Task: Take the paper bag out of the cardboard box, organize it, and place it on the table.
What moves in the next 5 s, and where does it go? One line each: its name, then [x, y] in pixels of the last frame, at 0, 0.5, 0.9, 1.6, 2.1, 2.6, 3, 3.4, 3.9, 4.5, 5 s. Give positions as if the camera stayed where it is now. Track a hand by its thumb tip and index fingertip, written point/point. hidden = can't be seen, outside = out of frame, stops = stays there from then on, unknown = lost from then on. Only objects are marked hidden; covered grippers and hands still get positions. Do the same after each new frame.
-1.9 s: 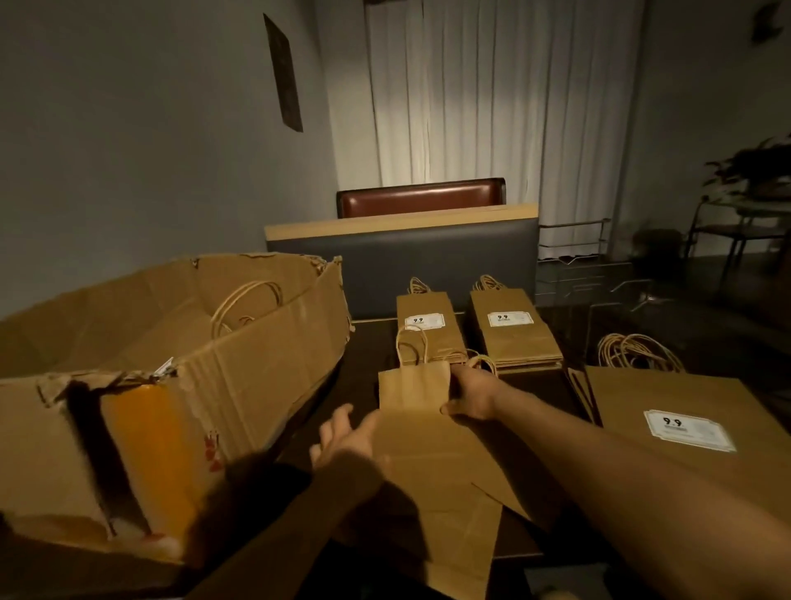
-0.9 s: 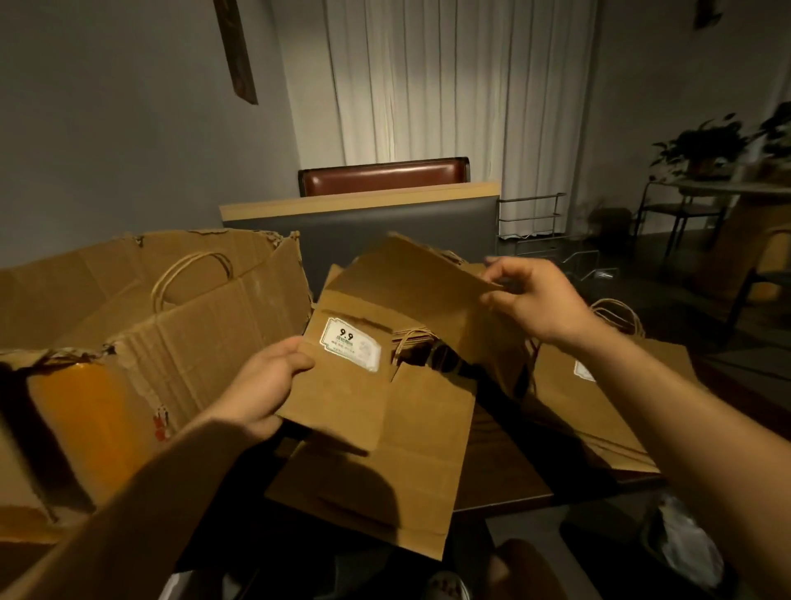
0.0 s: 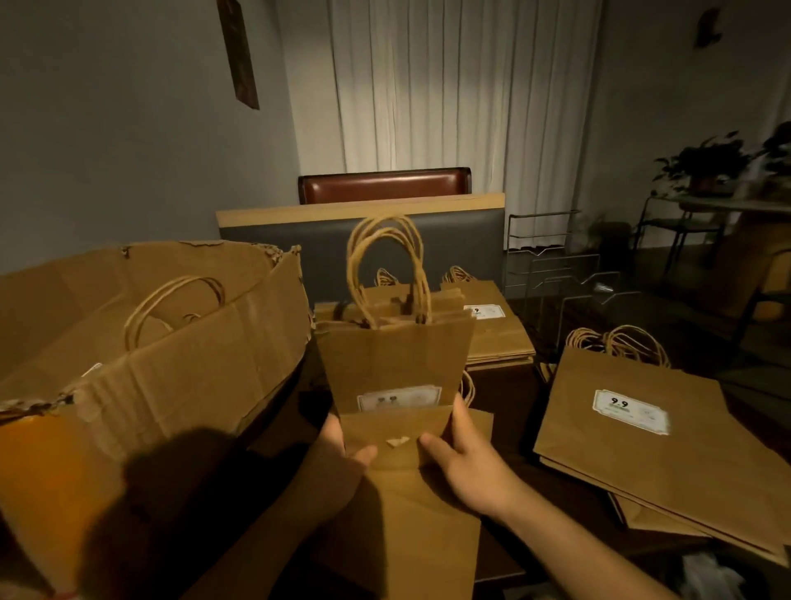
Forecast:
small brown paper bag with label: [395, 396] [393, 310] [392, 321] [392, 321] [392, 321] [392, 321] hidden hidden hidden hidden hidden
small brown paper bag with label: [399, 386] [394, 317] hidden hidden hidden hidden hidden hidden hidden hidden hidden
small brown paper bag with label: hidden hidden hidden [422, 452] [357, 408] [408, 398] [385, 296] hidden hidden hidden hidden
small brown paper bag with label: hidden hidden hidden [468, 434] [489, 379] [411, 391] [387, 292] [385, 314] stops
large brown paper bag with label: [402, 520] [402, 520] [402, 520] [402, 520] [402, 520] [402, 520] [402, 520] [402, 520] [404, 493] [638, 423] [649, 433]
stack of large brown paper bags: [643, 433] [643, 433] [643, 433] [643, 433] [643, 433] [643, 433] [643, 433] [643, 433] [643, 433] [643, 433] [643, 450]
left hand: [383, 449]/[367, 400] [375, 362]/[365, 342] [415, 478]/[366, 431] [436, 424]/[454, 400] [324, 393]/[335, 383] [375, 362]/[382, 351] [398, 409]/[375, 373] [390, 410]/[366, 380] [353, 458]/[359, 452] [579, 389]/[586, 390] [639, 430]/[627, 413]
right hand: [418, 433]/[423, 379] [412, 317]/[411, 305] [433, 356]/[436, 347] [489, 356]/[422, 396] [520, 374]/[509, 369] [441, 393]/[432, 356] [408, 287]/[404, 275] [411, 301]/[418, 289] [449, 487]/[450, 444] [731, 421]/[731, 413] [740, 445]/[742, 443]

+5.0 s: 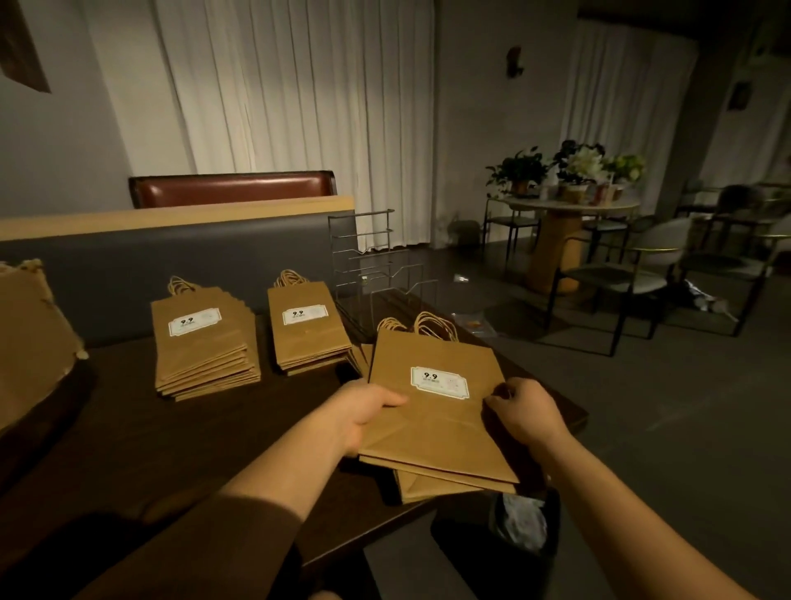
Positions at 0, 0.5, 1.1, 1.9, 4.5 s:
large brown paper bag with label: [435, 402] [372, 361] [376, 359] [452, 395] [452, 395]
stack of large brown paper bags: [435, 418] [375, 355] [376, 353] [457, 404] [457, 404]
left hand: [408, 402]/[404, 390] [334, 396]/[308, 361] [340, 412]/[330, 379] [373, 370]/[349, 323] outside
right hand: [489, 397]/[494, 396] [424, 365]/[434, 342] [420, 388]/[431, 365] [440, 360]/[463, 306] outside

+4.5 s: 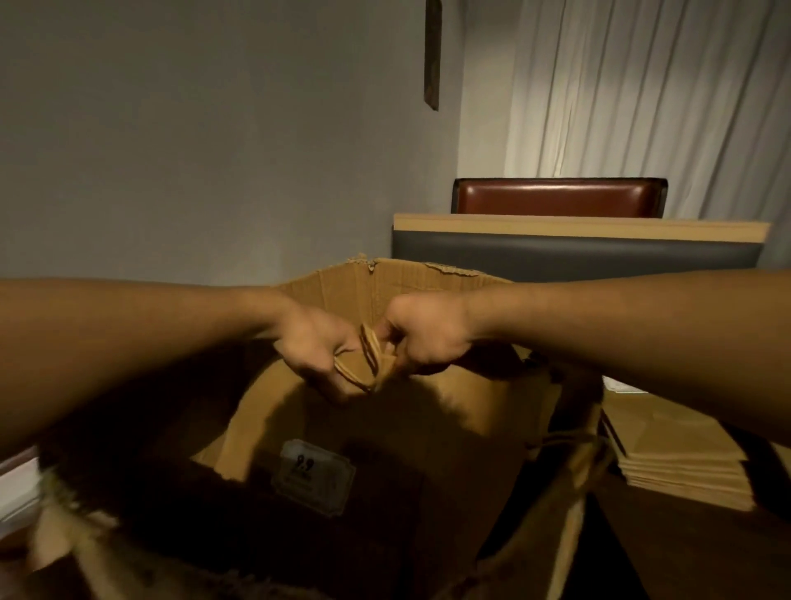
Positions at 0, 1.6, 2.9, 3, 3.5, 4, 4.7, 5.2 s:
left hand: [343, 401]/[348, 394] outside outside outside outside outside outside outside
right hand: [396, 370]/[388, 369] outside outside outside outside outside unknown

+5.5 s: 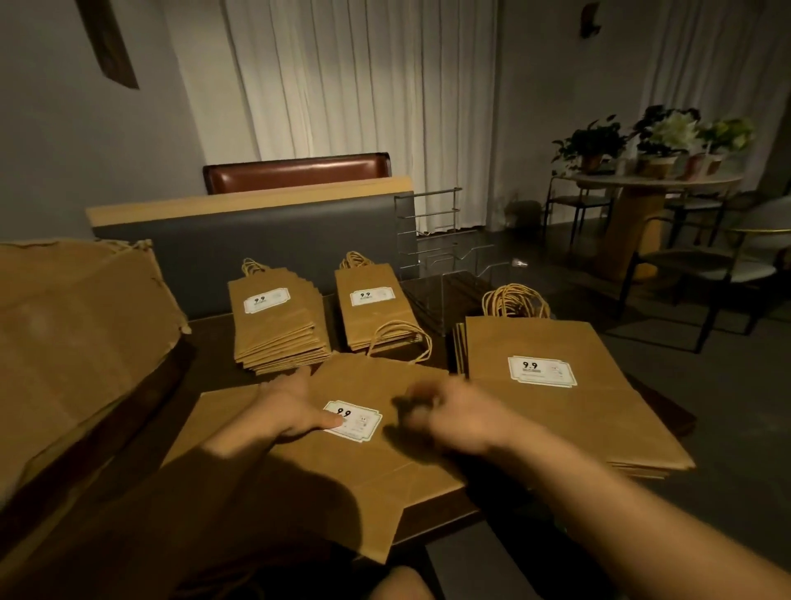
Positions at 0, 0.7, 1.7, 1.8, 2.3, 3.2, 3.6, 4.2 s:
large brown paper bag with label: [346, 439] [443, 330] [563, 414] [563, 414] [563, 414] hidden hidden hidden
large brown paper bag with label: [433, 480] [433, 480] [297, 448] [290, 422] [509, 331] [562, 382] [562, 382] hidden
large brown paper bag with label: [222, 439] [222, 439] [222, 439] [222, 439] [222, 439] [246, 491] [279, 498] [480, 349]
left hand: [347, 424]/[310, 374] [383, 288]/[388, 273] [236, 414]/[238, 400] [217, 377]/[218, 371] [474, 382]/[448, 313] outside/[219, 494] outside [385, 352]/[391, 340]
right hand: [415, 408]/[410, 388] [501, 327]/[505, 313] [361, 433]/[384, 479] [372, 435]/[398, 492] [595, 325]/[588, 303] outside/[271, 503] [338, 562]/[315, 569] [528, 315]/[533, 293]

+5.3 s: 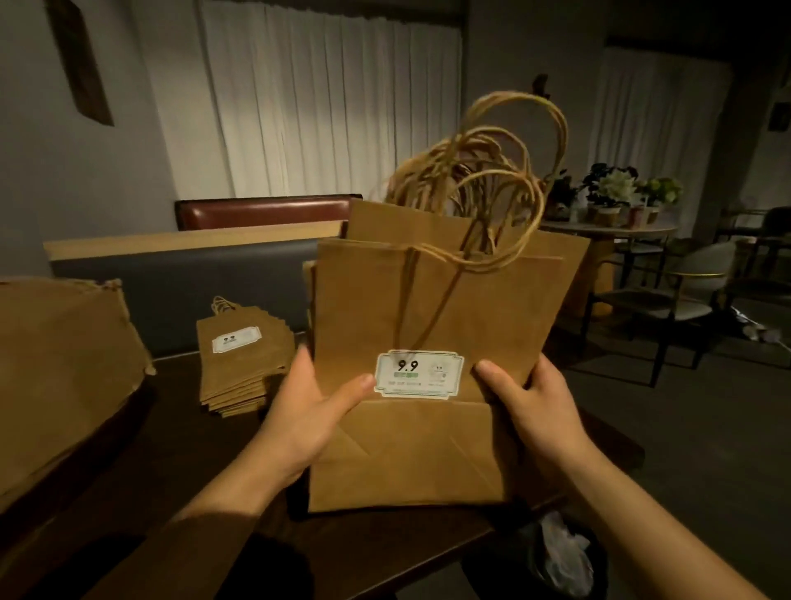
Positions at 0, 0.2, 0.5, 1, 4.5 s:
stack of large brown paper bags: [433, 353] [302, 409] [298, 408] [304, 413] hidden
large brown paper bag with label: [420, 377] [301, 422] [295, 421] [302, 436] hidden
left hand: [378, 380]/[354, 337] [273, 432]/[241, 386] [273, 494]/[242, 429] [279, 481]/[256, 443] outside
right hand: [482, 366]/[495, 346] [368, 407]/[386, 368] [341, 470]/[367, 404] [350, 469]/[364, 418] outside

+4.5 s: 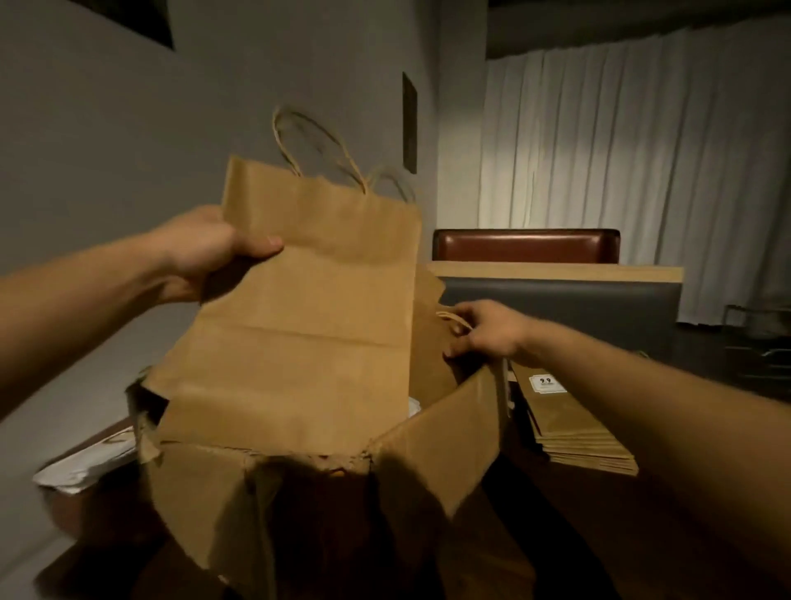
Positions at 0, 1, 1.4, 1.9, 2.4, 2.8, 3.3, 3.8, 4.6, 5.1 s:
large brown paper bag with label: [426, 346] [686, 199] outside outside outside [712, 560] [697, 568] [608, 550] outside outside
large brown paper bag with label: [309, 315] [677, 173] outside outside outside [766, 575] outside outside outside outside
left hand: [283, 240]/[291, 229] [590, 91]/[589, 78] [593, 508]/[591, 495] [668, 473]/[682, 480] [724, 493]/[621, 408] [549, 470]/[564, 477] [576, 503]/[568, 473] [539, 475]/[548, 455] [589, 555]/[569, 519] [694, 404]/[717, 415]
right hand: [445, 353]/[444, 319] outside [777, 574]/[780, 510] [744, 476]/[694, 487] outside outside outside outside outside outside

